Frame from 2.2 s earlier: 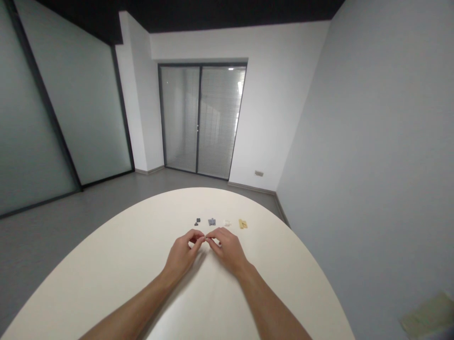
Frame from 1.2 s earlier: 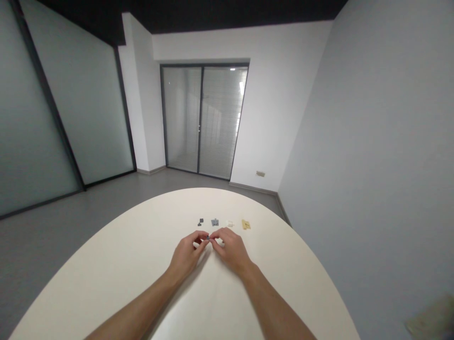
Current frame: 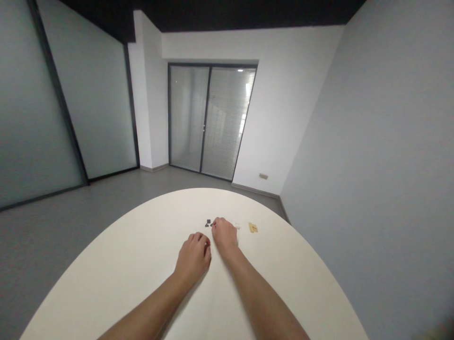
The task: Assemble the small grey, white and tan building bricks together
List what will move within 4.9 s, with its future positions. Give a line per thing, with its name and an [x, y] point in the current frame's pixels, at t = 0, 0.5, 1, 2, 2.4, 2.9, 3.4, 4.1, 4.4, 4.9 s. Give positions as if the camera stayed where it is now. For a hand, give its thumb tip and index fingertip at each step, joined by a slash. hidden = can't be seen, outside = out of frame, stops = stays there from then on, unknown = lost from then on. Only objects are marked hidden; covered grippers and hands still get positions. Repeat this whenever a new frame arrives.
bunch of dark grey bricks: [208, 223] [208, 223] [208, 223] [208, 223] [208, 223] [208, 223] [208, 223] [197, 224] hidden hidden
bunch of light grey bricks: [222, 224] [222, 224] [222, 224] [222, 224] [222, 224] [222, 224] [222, 224] [202, 226] [200, 236] hidden
bunch of tan bricks: [253, 228] [253, 228] [253, 228] [253, 228] [253, 228] [253, 228] [237, 230] [212, 232] [201, 234] [202, 237]
left hand: [206, 246]/[209, 246] [207, 246]/[209, 246] [206, 247]/[210, 247] [218, 263]/[220, 246] [218, 263]/[220, 246] [218, 263]/[220, 247] [211, 249]/[214, 249] [195, 241]/[187, 224] [207, 244]/[194, 224] [213, 246]/[215, 238]
right hand: [216, 224]/[215, 226] [215, 225]/[214, 225] [217, 232]/[217, 232] [229, 259]/[231, 242] [229, 259]/[231, 242] [245, 240]/[245, 235] [234, 225]/[245, 217] [193, 228]/[195, 222] [200, 225]/[194, 222] [225, 235]/[221, 227]

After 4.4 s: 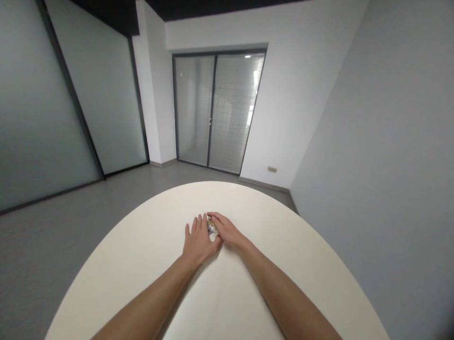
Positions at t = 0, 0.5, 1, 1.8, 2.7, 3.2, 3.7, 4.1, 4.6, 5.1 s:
bunch of dark grey bricks: hidden hidden hidden hidden hidden [200, 226] [189, 226] [181, 225] [171, 225] [171, 225]
bunch of light grey bricks: [211, 227] hidden hidden hidden hidden [205, 223] [195, 222] [187, 221] [177, 220] [177, 220]
bunch of white bricks: hidden hidden hidden hidden hidden [203, 239] [193, 236] [186, 234] [177, 231] [177, 231]
bunch of tan bricks: [212, 225] [213, 228] [213, 232] [209, 226] [208, 227] [207, 229] [185, 226] stops
left hand: [218, 235]/[205, 215] [224, 236]/[226, 230] [219, 235]/[217, 229] [208, 225]/[206, 225] [209, 229]/[207, 223] [195, 215]/[204, 210] [181, 208]/[186, 207] [178, 208]/[183, 210] [219, 238]/[226, 231] [230, 239]/[228, 228]
right hand: [211, 216]/[205, 213] [236, 227]/[232, 219] [235, 235]/[230, 231] [233, 239]/[227, 236] [228, 245]/[223, 238] [198, 261]/[208, 215] [180, 231]/[178, 222] [176, 231]/[170, 216] [241, 231]/[241, 222] [238, 244]/[241, 226]

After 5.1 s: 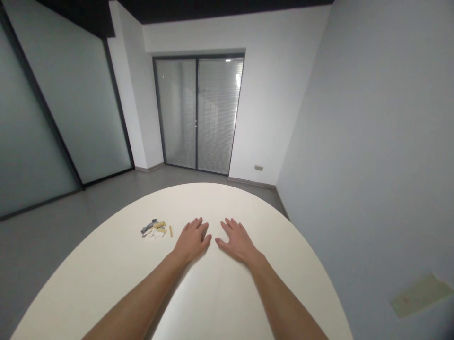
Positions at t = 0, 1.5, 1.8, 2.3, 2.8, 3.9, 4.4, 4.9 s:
left hand: [209, 236]/[209, 226] [210, 236]/[210, 225] [211, 237]/[210, 227] [168, 220]/[167, 216] [160, 225]/[161, 228] [208, 235]/[210, 233] [206, 233]/[209, 230] [207, 232]/[210, 229]
right hand: [217, 240]/[221, 222] [217, 241]/[219, 224] [216, 241]/[219, 223] [216, 241]/[219, 224] [217, 241]/[220, 224] [213, 235]/[211, 231] stops

